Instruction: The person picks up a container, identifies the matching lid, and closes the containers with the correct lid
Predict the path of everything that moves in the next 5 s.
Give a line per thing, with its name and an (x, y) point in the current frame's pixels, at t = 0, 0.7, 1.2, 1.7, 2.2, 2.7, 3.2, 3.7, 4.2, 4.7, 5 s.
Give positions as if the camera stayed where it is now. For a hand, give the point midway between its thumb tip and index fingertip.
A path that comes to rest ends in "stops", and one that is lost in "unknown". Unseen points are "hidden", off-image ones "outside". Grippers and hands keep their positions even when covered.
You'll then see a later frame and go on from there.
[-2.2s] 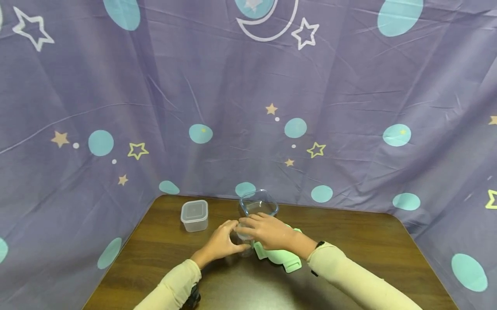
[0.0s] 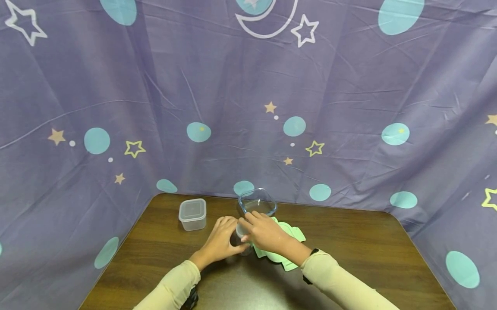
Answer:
clear cylindrical jar with lid: (243, 239) (243, 238) (243, 238) (244, 238) (244, 239) (245, 238) (245, 238) (245, 238) (246, 238) (242, 233) (236, 229)
left hand: (241, 236) (241, 237) (240, 238) (240, 238) (241, 233) (241, 233) (241, 234) (241, 234) (241, 234) (238, 230) (233, 225)
right hand: (234, 231) (234, 229) (234, 229) (234, 229) (234, 229) (237, 228) (237, 231) (238, 233) (239, 229) (257, 207) (274, 202)

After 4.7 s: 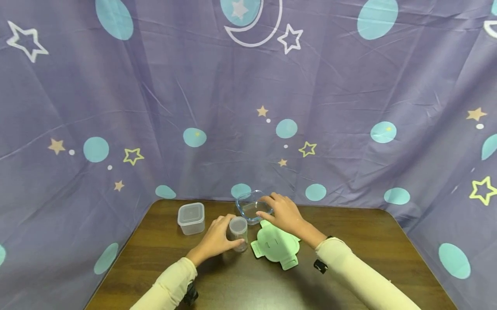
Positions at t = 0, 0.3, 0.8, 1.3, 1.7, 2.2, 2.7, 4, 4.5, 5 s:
clear cylindrical jar with lid: (239, 234) (233, 230) (224, 220) (218, 216) stops
left hand: (235, 231) (230, 227) (219, 215) (213, 211) stops
right hand: (253, 208) (269, 202) (283, 208) (289, 219) (292, 222) (293, 223) (288, 232) (285, 228) (288, 225) (290, 227)

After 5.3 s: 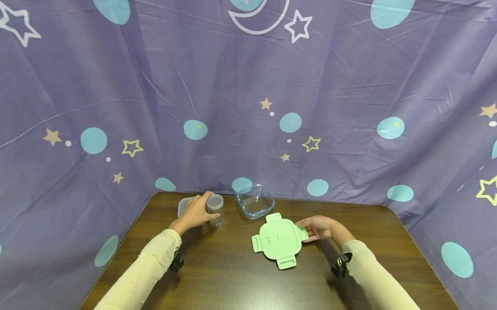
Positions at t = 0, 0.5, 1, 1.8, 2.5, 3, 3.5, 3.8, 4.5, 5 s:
green lid with four tabs: (280, 239) (279, 244) (279, 243) (280, 235) (280, 215) (286, 212) (294, 207) stops
left hand: (211, 206) (211, 204) (211, 204) (211, 204) (213, 199) (229, 194) (239, 200) (235, 203) (238, 206) (238, 206)
right hand: (290, 227) (290, 233) (291, 232) (293, 226) (297, 214) (303, 210) (311, 208) stops

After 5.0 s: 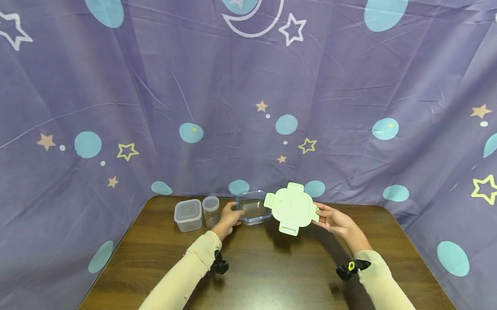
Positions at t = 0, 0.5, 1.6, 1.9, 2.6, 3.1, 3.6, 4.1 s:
green lid with four tabs: (293, 208) (290, 207) (279, 212) (276, 212) (268, 216) (264, 218) (263, 220) (263, 222)
square glass container: (255, 208) (259, 218) (261, 227) (262, 231) stops
left hand: (235, 209) (238, 217) (241, 225) (235, 219) (239, 213) (237, 216) stops
right hand: (309, 208) (307, 207) (295, 209) (292, 209) (284, 212) (278, 214) (275, 217) (273, 221)

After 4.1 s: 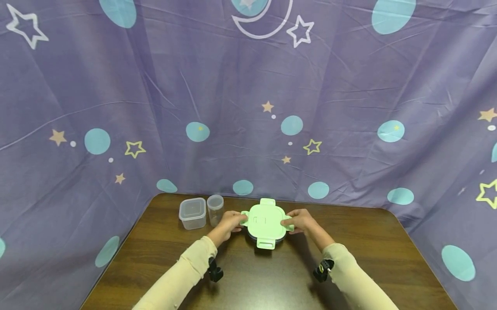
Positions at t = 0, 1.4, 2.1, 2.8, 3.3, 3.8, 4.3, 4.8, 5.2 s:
left hand: (242, 218) (247, 223) (247, 223) (247, 223) (247, 225) (247, 215) (248, 232) (251, 236) (252, 236)
right hand: (277, 221) (277, 221) (273, 213) (257, 233) (262, 234) (265, 235) stops

